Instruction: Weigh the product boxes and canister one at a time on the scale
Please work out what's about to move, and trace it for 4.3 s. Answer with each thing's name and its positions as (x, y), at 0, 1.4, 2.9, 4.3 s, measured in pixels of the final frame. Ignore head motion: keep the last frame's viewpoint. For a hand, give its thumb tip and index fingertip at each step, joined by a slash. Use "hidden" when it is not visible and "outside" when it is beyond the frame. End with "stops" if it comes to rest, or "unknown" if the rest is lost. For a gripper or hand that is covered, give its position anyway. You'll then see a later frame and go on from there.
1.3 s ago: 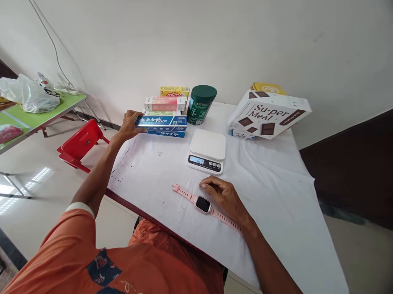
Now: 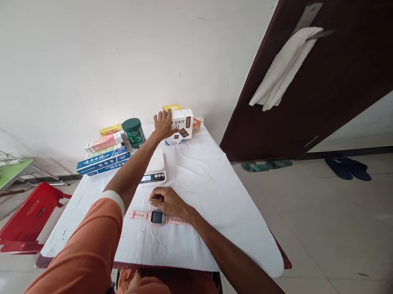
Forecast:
white Super Meal box: (178, 125) (153, 126) (144, 151) (148, 153)
left hand: (184, 132)/(172, 109) (147, 133)/(138, 113) (124, 159)/(115, 145) (136, 161)/(132, 143)
right hand: (151, 203)/(152, 204) (152, 200)/(152, 204) (174, 164)/(175, 161) (171, 168)/(171, 167)

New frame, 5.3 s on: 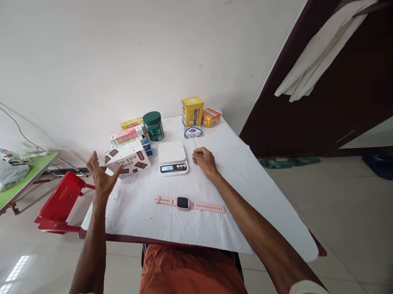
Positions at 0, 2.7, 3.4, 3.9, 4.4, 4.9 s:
white and blue soap box: (193, 132) (193, 132) (171, 149) (127, 145) (124, 148) (124, 148)
left hand: (126, 167)/(102, 151) (152, 163)/(157, 158) (156, 164)/(159, 160) (155, 164)/(160, 161) (154, 163)/(157, 159) (155, 163)/(156, 159)
right hand: (194, 152)/(193, 151) (189, 158)/(190, 158) (165, 158)/(172, 145) (121, 156)/(125, 136) (162, 122)/(168, 114) (202, 123)/(218, 110)

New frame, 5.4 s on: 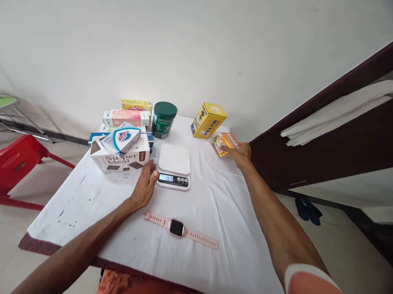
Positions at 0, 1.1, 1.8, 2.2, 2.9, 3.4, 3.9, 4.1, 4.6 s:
orange wrapped pack: (225, 144) (174, 158) (174, 160) (174, 160) (174, 159) (124, 191) (98, 187) (100, 189) (102, 187)
left hand: (155, 172)/(154, 162) (155, 173)/(154, 163) (155, 174)/(155, 164) (154, 173)/(155, 165) (139, 191)/(141, 198) (154, 227)/(146, 230) (156, 227)/(147, 231) (152, 221)/(150, 222) (164, 186)/(152, 165)
right hand: (219, 148)/(235, 142) (172, 167)/(180, 148) (212, 178)/(209, 182) (208, 180)/(209, 181) (169, 166)/(179, 150) (122, 212)/(124, 175) (104, 204)/(99, 180) (107, 212)/(104, 190) (202, 128)/(225, 122)

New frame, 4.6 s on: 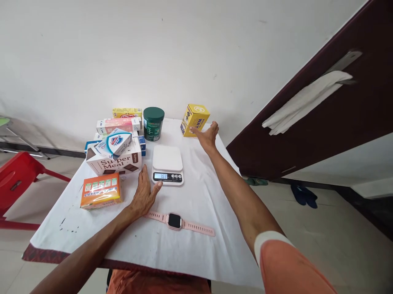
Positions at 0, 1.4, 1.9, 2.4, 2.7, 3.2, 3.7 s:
yellow carton: (195, 120) (174, 142) (174, 144) stops
left hand: (159, 182)/(147, 165) (153, 176)/(147, 163) (153, 176)/(147, 162) (151, 175)/(147, 162) stops
right hand: (189, 127)/(209, 119) (170, 147)/(186, 133) (171, 152)/(184, 134) (211, 162)/(201, 162) (212, 169)/(201, 171) (208, 170)/(199, 172) (175, 151)/(194, 133)

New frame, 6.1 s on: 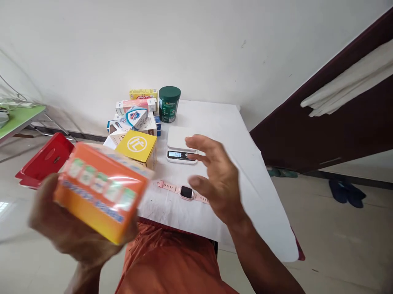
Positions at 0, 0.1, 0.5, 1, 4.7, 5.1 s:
orange wrapped pack: hidden hidden (218, 160) (184, 132) (194, 131) (221, 98)
right hand: (179, 177)/(188, 138) (186, 196)/(203, 139) (195, 167)/(210, 139) (183, 140)/(182, 120) (192, 140)/(196, 123) (216, 107)/(228, 98)

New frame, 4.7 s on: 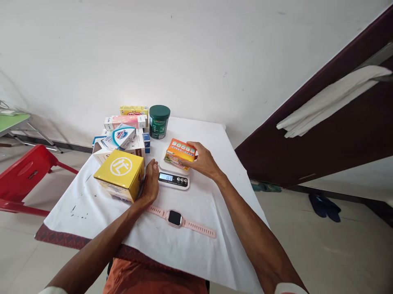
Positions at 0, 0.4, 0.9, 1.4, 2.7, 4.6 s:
orange wrapped pack: (181, 154) (208, 120) (204, 125) (204, 125) (204, 125) hidden
dark green canister: (159, 122) (159, 122) (159, 122) (159, 121) (179, 147) (198, 124)
right hand: (180, 160)/(185, 143) (204, 127)/(215, 119) (190, 124)/(206, 111) (151, 121)/(168, 107) (170, 147)/(192, 126) (184, 132)/(206, 122)

